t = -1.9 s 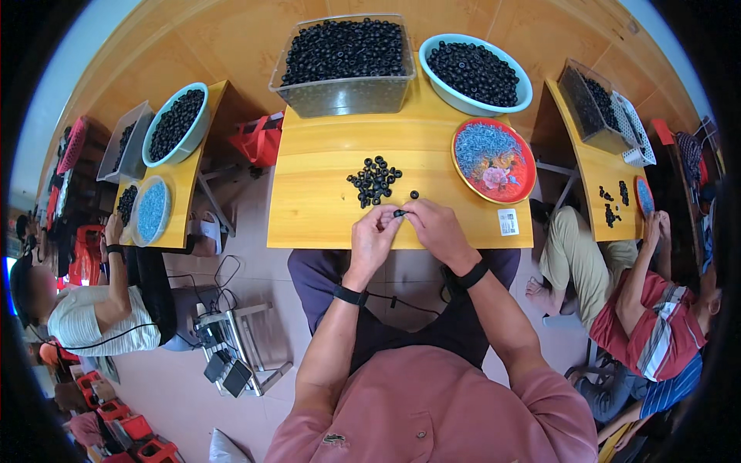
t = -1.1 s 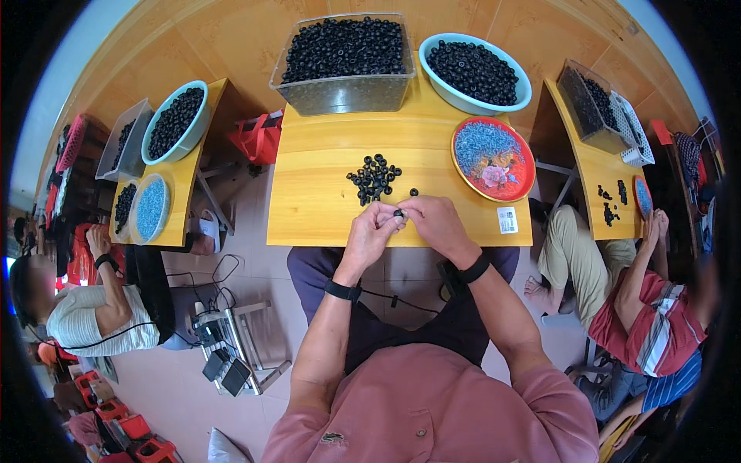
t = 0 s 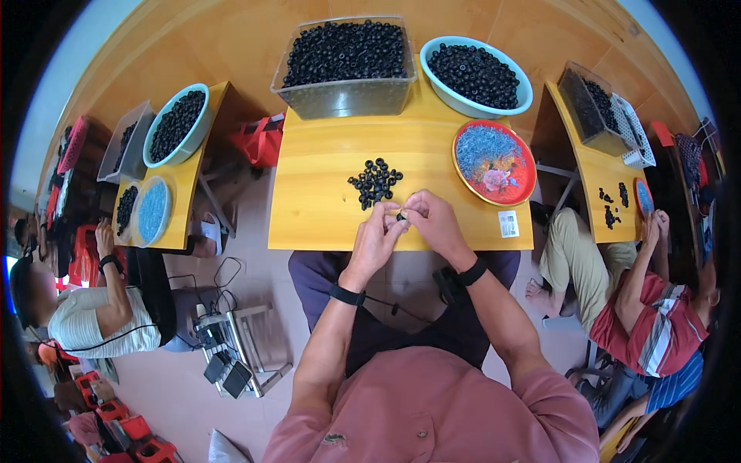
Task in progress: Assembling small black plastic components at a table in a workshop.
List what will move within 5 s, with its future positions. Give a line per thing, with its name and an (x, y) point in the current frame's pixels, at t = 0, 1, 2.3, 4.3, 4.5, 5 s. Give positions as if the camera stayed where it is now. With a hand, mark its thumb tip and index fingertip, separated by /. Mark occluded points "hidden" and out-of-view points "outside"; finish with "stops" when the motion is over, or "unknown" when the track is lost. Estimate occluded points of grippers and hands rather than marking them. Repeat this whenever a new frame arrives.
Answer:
black plastic wheel: (414, 198) (414, 198) (413, 201) (389, 203) stops
left hand: (404, 220)/(397, 210) (404, 226)/(399, 215) (388, 206)/(387, 207) (392, 209)/(388, 200) stops

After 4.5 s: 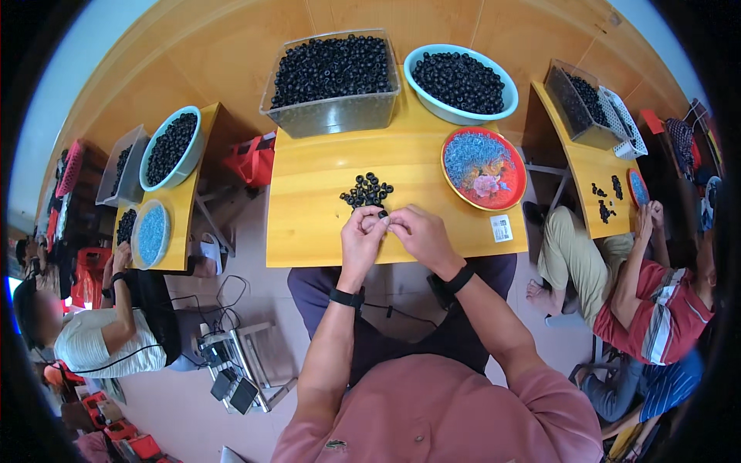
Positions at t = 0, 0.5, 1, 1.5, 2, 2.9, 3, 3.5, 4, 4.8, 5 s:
black plastic wheel: (382, 214) (383, 214) (386, 217) (388, 219) (390, 221) stops
small black plastic pin: hidden hidden hidden hidden hidden (386, 180) (387, 180) (405, 191) (406, 213) hidden hidden
left hand: (385, 218)/(380, 210) (386, 217)/(380, 211) (389, 221)/(384, 215) (391, 223)/(387, 217) (393, 223)/(388, 217) (399, 223)/(393, 216) (398, 223)/(393, 216) (397, 224)/(393, 217) (396, 225)/(392, 217) (397, 225)/(393, 219) (397, 226)/(394, 223)
right hand: (393, 226)/(395, 220) (390, 226)/(394, 220) (400, 217)/(401, 213) (400, 219)/(397, 216) (400, 220)/(397, 215) (395, 179)/(391, 177) (394, 178)/(390, 177) (412, 192)/(410, 190) (410, 217)/(407, 210) (405, 218)/(401, 214) (404, 217)/(401, 214)

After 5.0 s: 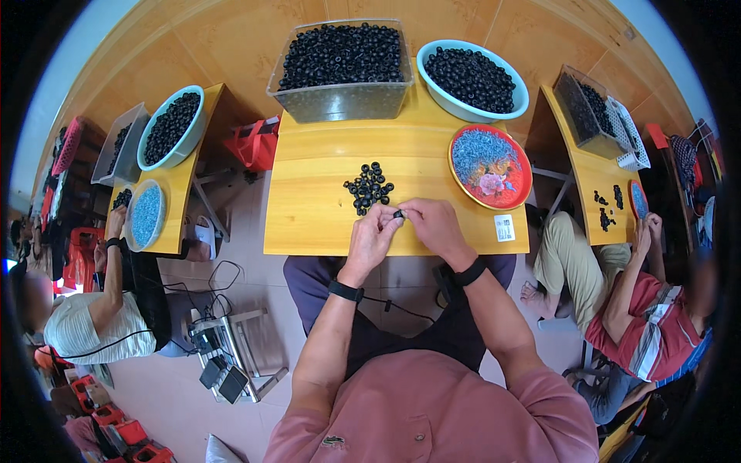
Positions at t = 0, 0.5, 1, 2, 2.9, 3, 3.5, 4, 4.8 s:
right hand: (408, 210)/(404, 207) (400, 217)/(398, 213) (406, 210)/(408, 203) (397, 222)/(402, 220) (406, 218)/(406, 210) stops

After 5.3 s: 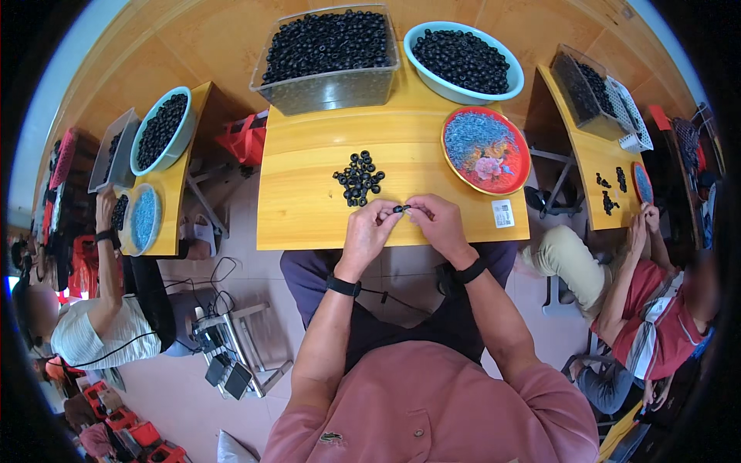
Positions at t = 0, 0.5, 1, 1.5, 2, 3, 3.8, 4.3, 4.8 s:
black plastic wheel: hidden hidden hidden hidden hidden hidden (380, 188) (388, 192) (386, 203)
left hand: (398, 214)/(395, 208) (399, 215)/(395, 209) (398, 213)/(393, 210) (395, 209)/(391, 208) (400, 217)/(394, 200) (391, 215)/(386, 209) (402, 218)/(390, 227) (399, 216)/(390, 223) (384, 207)/(381, 196)
right hand: (412, 210)/(410, 203) (408, 212)/(407, 206) (406, 205)/(402, 205) (403, 207)/(399, 203) (399, 207)/(404, 201) (388, 210)/(397, 208) (401, 162)/(396, 156) (395, 193)/(392, 187) (396, 204)/(391, 195)

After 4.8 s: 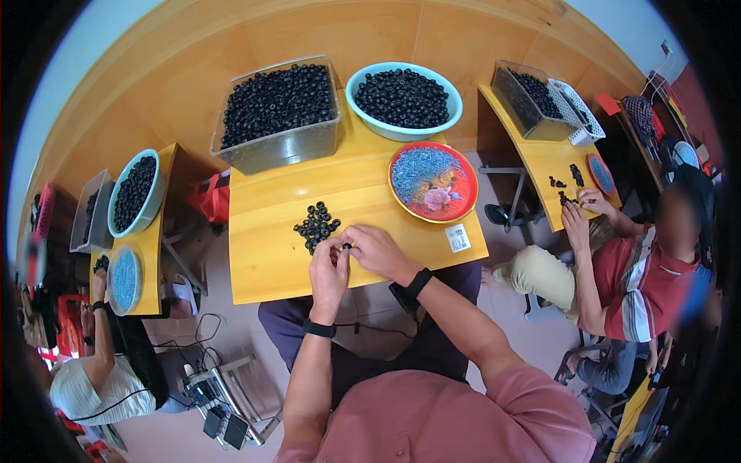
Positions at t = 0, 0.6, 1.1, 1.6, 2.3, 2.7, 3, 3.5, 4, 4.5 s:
right hand: (356, 246)/(350, 239) (425, 196)/(422, 194) (437, 199)/(430, 194) (429, 196)/(425, 195) (364, 243)/(360, 236) (349, 254)/(347, 246) (349, 253)/(349, 244) (355, 242)/(356, 237) stops

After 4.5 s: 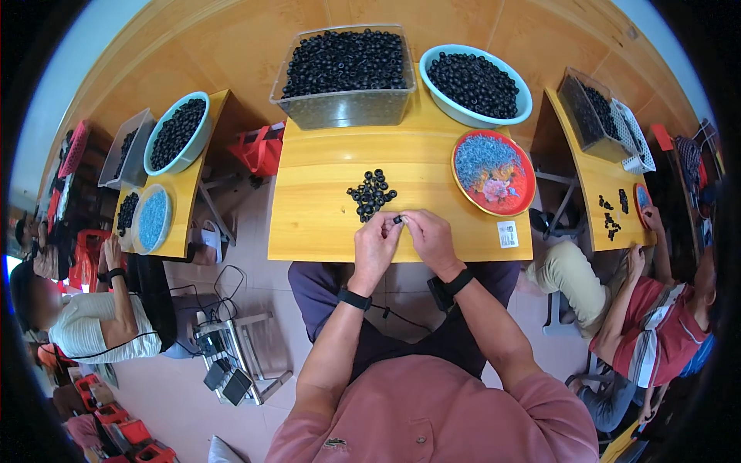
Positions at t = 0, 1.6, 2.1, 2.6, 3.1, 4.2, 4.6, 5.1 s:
black plastic wheel: (397, 219) (382, 210) (380, 210) (384, 213) (393, 218) stops
small black plastic pin: hidden hidden (393, 198) (395, 214) (404, 216) hidden hidden hidden
left hand: (400, 223)/(395, 217) (386, 214)/(379, 209) (384, 214)/(376, 208) (388, 216)/(381, 211) (395, 222)/(391, 215) (401, 226)/(398, 220) stops
right hand: (407, 220)/(405, 215) (381, 175)/(381, 173) (394, 201)/(397, 194) (396, 217)/(398, 212) (405, 221)/(406, 214) (410, 221)/(409, 216) (409, 219)/(405, 216) (407, 221)/(400, 220)

